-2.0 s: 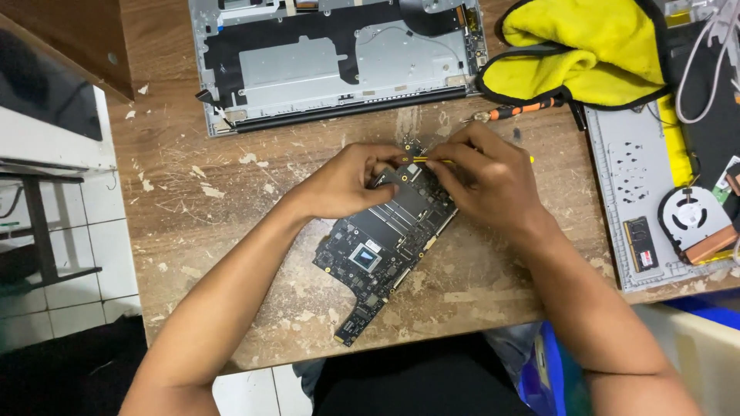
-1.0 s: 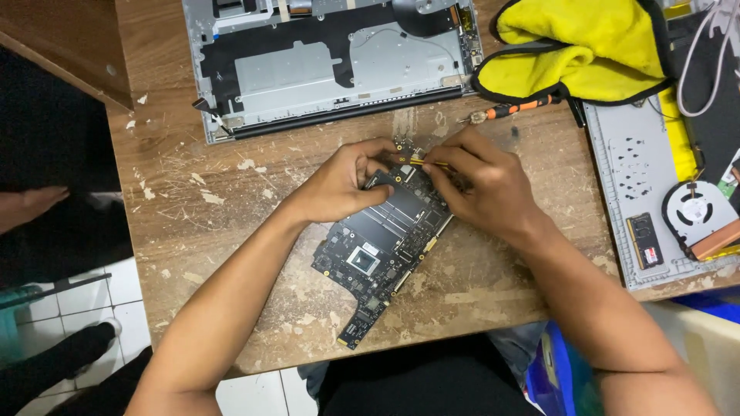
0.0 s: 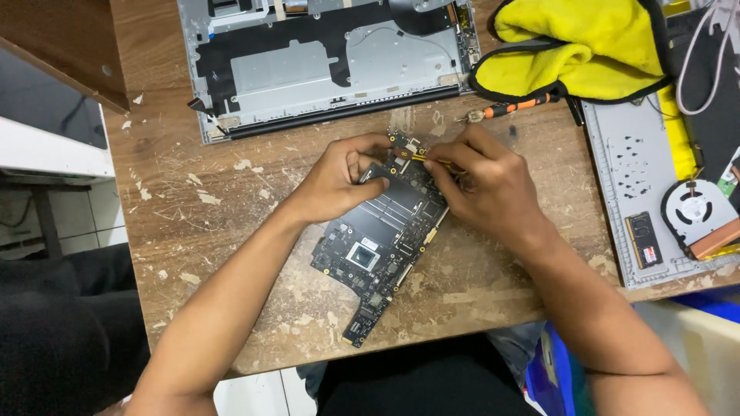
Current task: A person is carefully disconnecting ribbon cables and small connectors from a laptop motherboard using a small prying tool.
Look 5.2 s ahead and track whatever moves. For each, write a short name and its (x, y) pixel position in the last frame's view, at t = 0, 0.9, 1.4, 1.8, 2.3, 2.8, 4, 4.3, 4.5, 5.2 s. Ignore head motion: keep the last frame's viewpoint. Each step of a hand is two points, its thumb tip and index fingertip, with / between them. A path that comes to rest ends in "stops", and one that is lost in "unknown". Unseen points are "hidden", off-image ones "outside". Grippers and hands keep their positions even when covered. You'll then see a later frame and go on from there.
black laptop motherboard: (379, 236) (385, 228) (385, 224) (383, 220) (377, 226) (366, 239) stops
yellow and red handled tool: (425, 159) (432, 156) (438, 156) (445, 159) (440, 161) (450, 179) (453, 186) (457, 188) (459, 184) (447, 187)
left hand: (385, 187)/(406, 144) (380, 179)/(387, 141) (376, 171)/(381, 136) (379, 165)/(385, 137) (387, 165)/(392, 147) (395, 193)/(411, 171) (396, 207)/(413, 193) (395, 204)/(412, 192) (394, 200)/(411, 190) (390, 189)/(406, 183)
right hand: (431, 162)/(432, 159) (435, 159)/(435, 151) (447, 162)/(446, 155) (440, 159)/(450, 157) (438, 164)/(444, 163) (432, 175)/(441, 175) (413, 198)/(452, 189) (415, 202)/(454, 194) (419, 196)/(458, 187) (436, 195)/(451, 189)

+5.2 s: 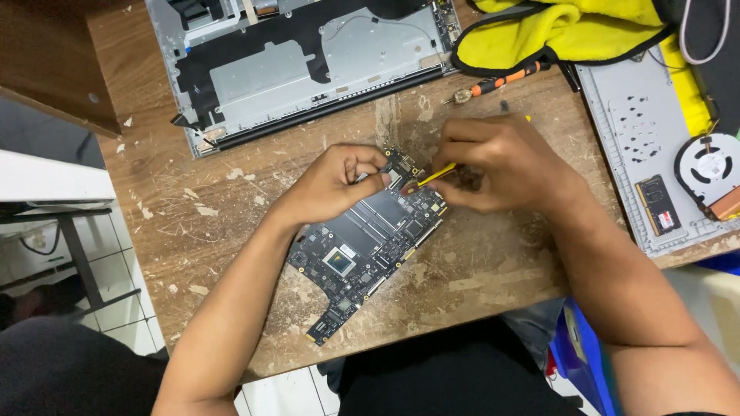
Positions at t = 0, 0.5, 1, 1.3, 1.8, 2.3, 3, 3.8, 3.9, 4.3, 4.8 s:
yellow and red handled tool: (439, 173) (432, 178) (413, 178) (423, 176) (418, 176) (412, 176) (432, 165) (429, 173) (425, 176) (440, 171) (437, 161)
left hand: (383, 182)/(399, 173) (390, 188)/(403, 182) (388, 199)/(400, 176) (388, 200)/(397, 178) (388, 200)/(398, 178) (387, 202)/(399, 179) (389, 195)/(405, 180) (385, 195)/(403, 179) (385, 194)/(405, 179) (387, 191)/(403, 182) (393, 190)/(403, 184)
right hand: (429, 183)/(444, 176) (426, 182)/(441, 177) (424, 174)/(429, 177) (429, 171)/(430, 176) (422, 169)/(427, 171) (413, 174)/(427, 176) (423, 169)/(434, 167) (431, 176)/(446, 173) (426, 179)/(442, 176) (431, 177)/(444, 175) (425, 165)/(438, 162)

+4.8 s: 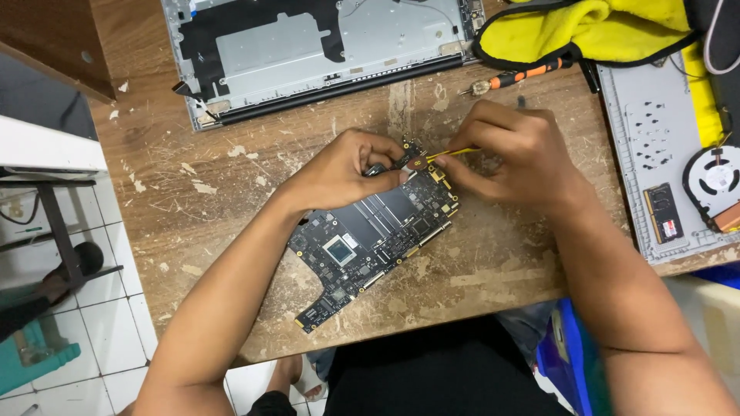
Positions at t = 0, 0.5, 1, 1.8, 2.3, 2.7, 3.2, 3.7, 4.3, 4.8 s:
yellow and red handled tool: (451, 153) (450, 155) (422, 165) (436, 153) (438, 154) (439, 157) (425, 169) (419, 167) (432, 155) (434, 152)
right hand: (439, 156)/(452, 153) (438, 157)/(451, 154) (427, 164)/(439, 165) (430, 152)/(445, 154) (429, 152)/(445, 152) (427, 159)/(444, 158) (428, 170)/(442, 170) (424, 168)/(440, 171) (425, 157)/(443, 157) (438, 149)/(451, 152)

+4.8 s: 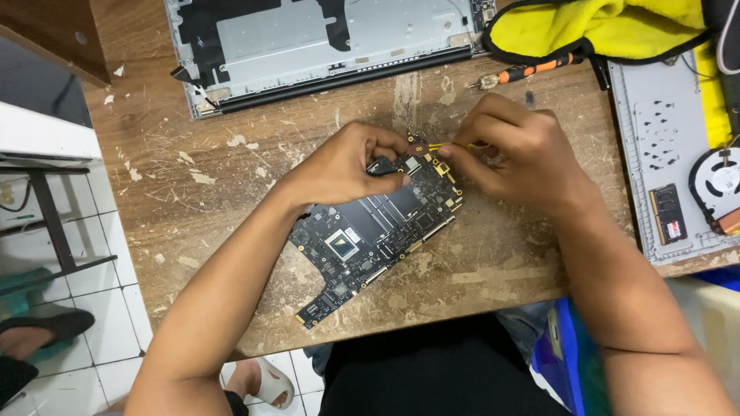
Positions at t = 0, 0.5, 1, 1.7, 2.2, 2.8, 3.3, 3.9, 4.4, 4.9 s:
yellow and red handled tool: (441, 147) (422, 148) (440, 146) (417, 152) (450, 126) (428, 156) (422, 160) (431, 172) (435, 167) (441, 160)
left hand: (405, 180)/(415, 163) (404, 183)/(414, 159) (407, 185)/(418, 158) (404, 187)/(424, 160) (401, 176)/(426, 153) (385, 156)/(414, 137) (396, 170)/(417, 146) (410, 180)/(416, 152) (408, 178)/(403, 164) (406, 180)/(404, 168)
right hand: (444, 144)/(457, 147) (427, 145)/(447, 154) (439, 144)/(458, 148) (424, 149)/(443, 160) (454, 123)/(472, 134) (432, 152)/(449, 157) (430, 162)/(445, 168) (437, 175)/(451, 176) (442, 169)/(457, 170) (447, 159)/(461, 161)

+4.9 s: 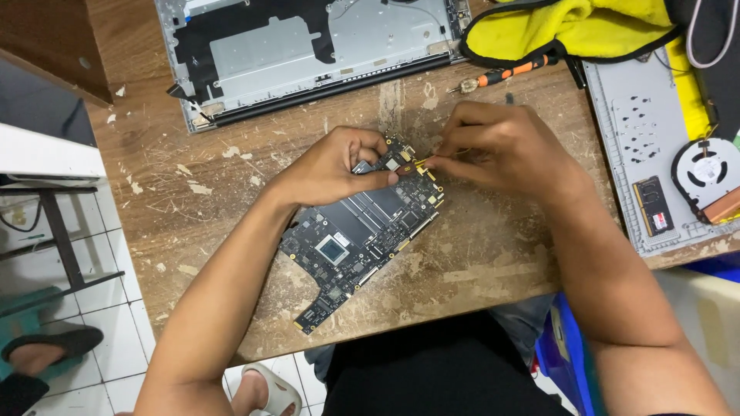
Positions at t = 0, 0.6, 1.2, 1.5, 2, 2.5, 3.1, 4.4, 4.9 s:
yellow and red handled tool: (424, 161) (418, 155) (411, 151) (405, 154) (406, 143) (437, 143) (425, 150) (469, 109) (462, 126)
left hand: (392, 181)/(391, 170) (395, 173)/(390, 160) (389, 170)/(381, 157) (395, 178)/(389, 164) (395, 191)/(401, 174) (395, 194)/(403, 178) (391, 199)/(402, 179) (390, 200)/(396, 163) (390, 199)/(397, 165)
right hand: (431, 160)/(444, 161) (426, 165)/(424, 159) (419, 161)/(425, 161) (412, 163)/(422, 165) (412, 148)/(415, 151) (413, 158)/(404, 166) (405, 167)/(393, 174) (451, 117)/(443, 115) (432, 139)/(421, 141)

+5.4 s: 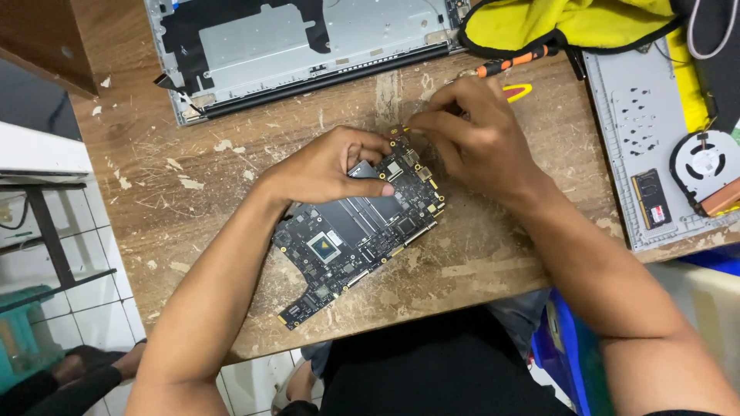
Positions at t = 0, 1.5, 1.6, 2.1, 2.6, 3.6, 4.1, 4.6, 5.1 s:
yellow and red handled tool: (460, 113) (453, 145) (455, 143) (437, 144) (440, 151) (451, 129) (461, 113) (447, 121) (454, 120)
left hand: (387, 195)/(396, 153) (386, 153)/(366, 163) (384, 150)/(362, 160) (386, 154)/(357, 159) (373, 155)/(372, 153) (389, 161)/(366, 169) (386, 164)/(351, 166) (388, 163)/(361, 169) (389, 159)/(356, 166)
right hand: (422, 123)/(415, 120) (427, 139)/(426, 132) (431, 137)/(431, 132) (412, 138)/(419, 139) (416, 147)/(420, 146) (428, 138)/(419, 144) (424, 139)/(418, 141) (415, 154)/(406, 145) (421, 139)/(413, 147)

